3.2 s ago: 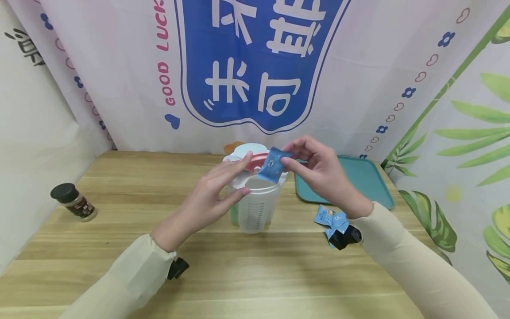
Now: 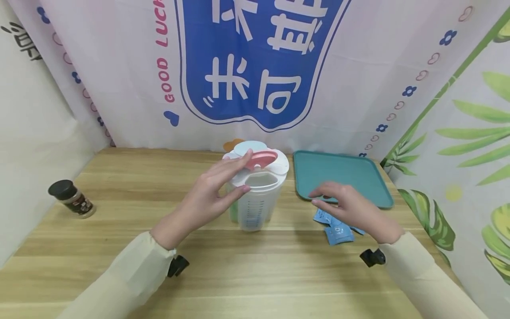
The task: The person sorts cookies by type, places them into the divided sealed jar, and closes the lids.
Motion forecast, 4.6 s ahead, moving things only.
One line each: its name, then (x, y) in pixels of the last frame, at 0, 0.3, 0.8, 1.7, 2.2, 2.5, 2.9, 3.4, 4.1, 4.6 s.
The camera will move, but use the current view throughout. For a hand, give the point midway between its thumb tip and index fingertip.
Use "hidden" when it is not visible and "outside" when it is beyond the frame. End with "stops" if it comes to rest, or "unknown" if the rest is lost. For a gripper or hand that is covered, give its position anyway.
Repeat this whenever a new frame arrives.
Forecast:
blue cookie packet: (323, 216) (323, 216) (319, 213) (318, 216) (320, 217) (319, 207) (318, 190) (308, 165) (273, 176) (262, 184)
right hand: (303, 201) (316, 206) (317, 212) (313, 215) (311, 211) (310, 200) (312, 182) (300, 163) (265, 177) (260, 187)

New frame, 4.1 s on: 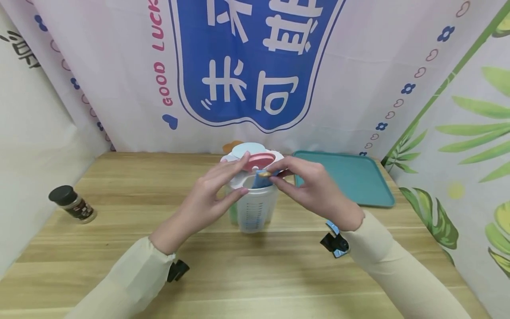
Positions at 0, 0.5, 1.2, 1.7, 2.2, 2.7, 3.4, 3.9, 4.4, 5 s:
blue cookie packet: (263, 180) (256, 189) hidden hidden hidden hidden hidden hidden hidden hidden
blue cookie packet: (339, 252) (339, 252) (339, 252) (339, 252) (339, 252) (338, 246) (340, 248) (344, 249) (355, 260) (314, 204)
right hand: (263, 179) (258, 188) (257, 190) (264, 191) (299, 207) (320, 246) (323, 248) (331, 248) (335, 252) (311, 197)

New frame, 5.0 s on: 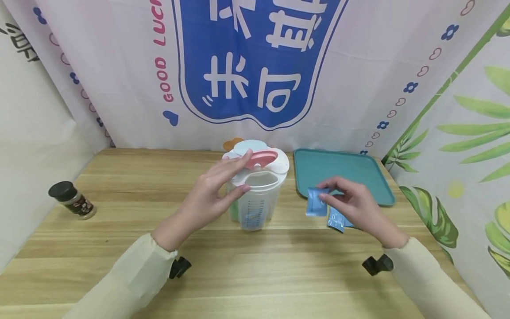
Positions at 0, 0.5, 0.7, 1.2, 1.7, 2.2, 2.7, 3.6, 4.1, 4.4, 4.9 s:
blue cookie packet: (317, 202) (301, 164) (289, 161) (263, 177) (258, 187) hidden hidden hidden hidden hidden hidden
right hand: (312, 195) (304, 158) (292, 156) (263, 173) (260, 186) (260, 188) (273, 181) (332, 209) (330, 212) (328, 214) (327, 214)

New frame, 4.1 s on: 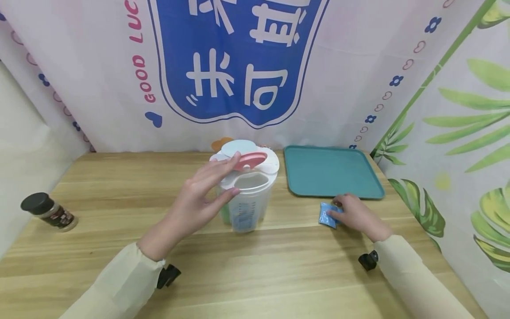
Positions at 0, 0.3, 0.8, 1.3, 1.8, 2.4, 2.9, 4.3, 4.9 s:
blue cookie packet: (328, 215) (330, 215) (330, 215) (327, 209) (321, 188) (289, 142) (256, 153) hidden hidden
right hand: (322, 209) (320, 210) (319, 211) (319, 208) (314, 190) (295, 153) (266, 158) (251, 188) (264, 180)

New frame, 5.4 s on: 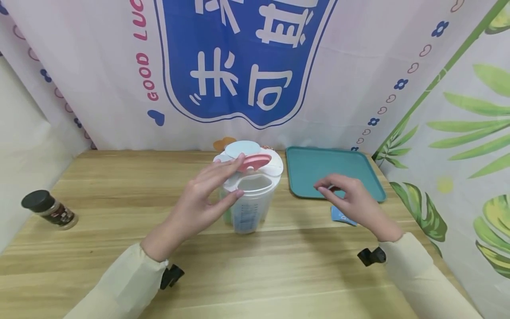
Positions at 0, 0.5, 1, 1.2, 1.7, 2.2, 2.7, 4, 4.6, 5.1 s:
blue cookie packet: (343, 215) (341, 214) (341, 215) (342, 220) (337, 223) (317, 182) (284, 164) hidden hidden hidden
right hand: (310, 191) (333, 212) (332, 211) (331, 213) (327, 216) (317, 177) (290, 163) (257, 191) (266, 156) (257, 160)

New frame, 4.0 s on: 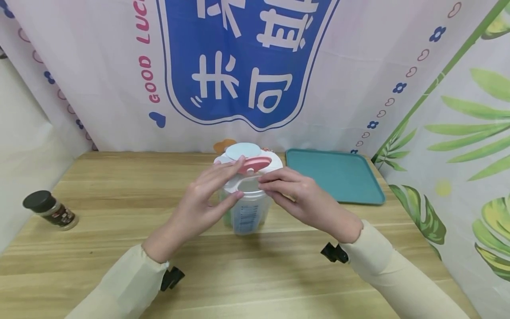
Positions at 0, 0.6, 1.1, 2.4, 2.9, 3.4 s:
pink flip lid of the jar: (255, 165) (255, 165) (254, 165) (251, 179) (252, 182) hidden
right hand: (257, 193) (266, 159) (257, 162) (258, 185) (258, 188) unknown

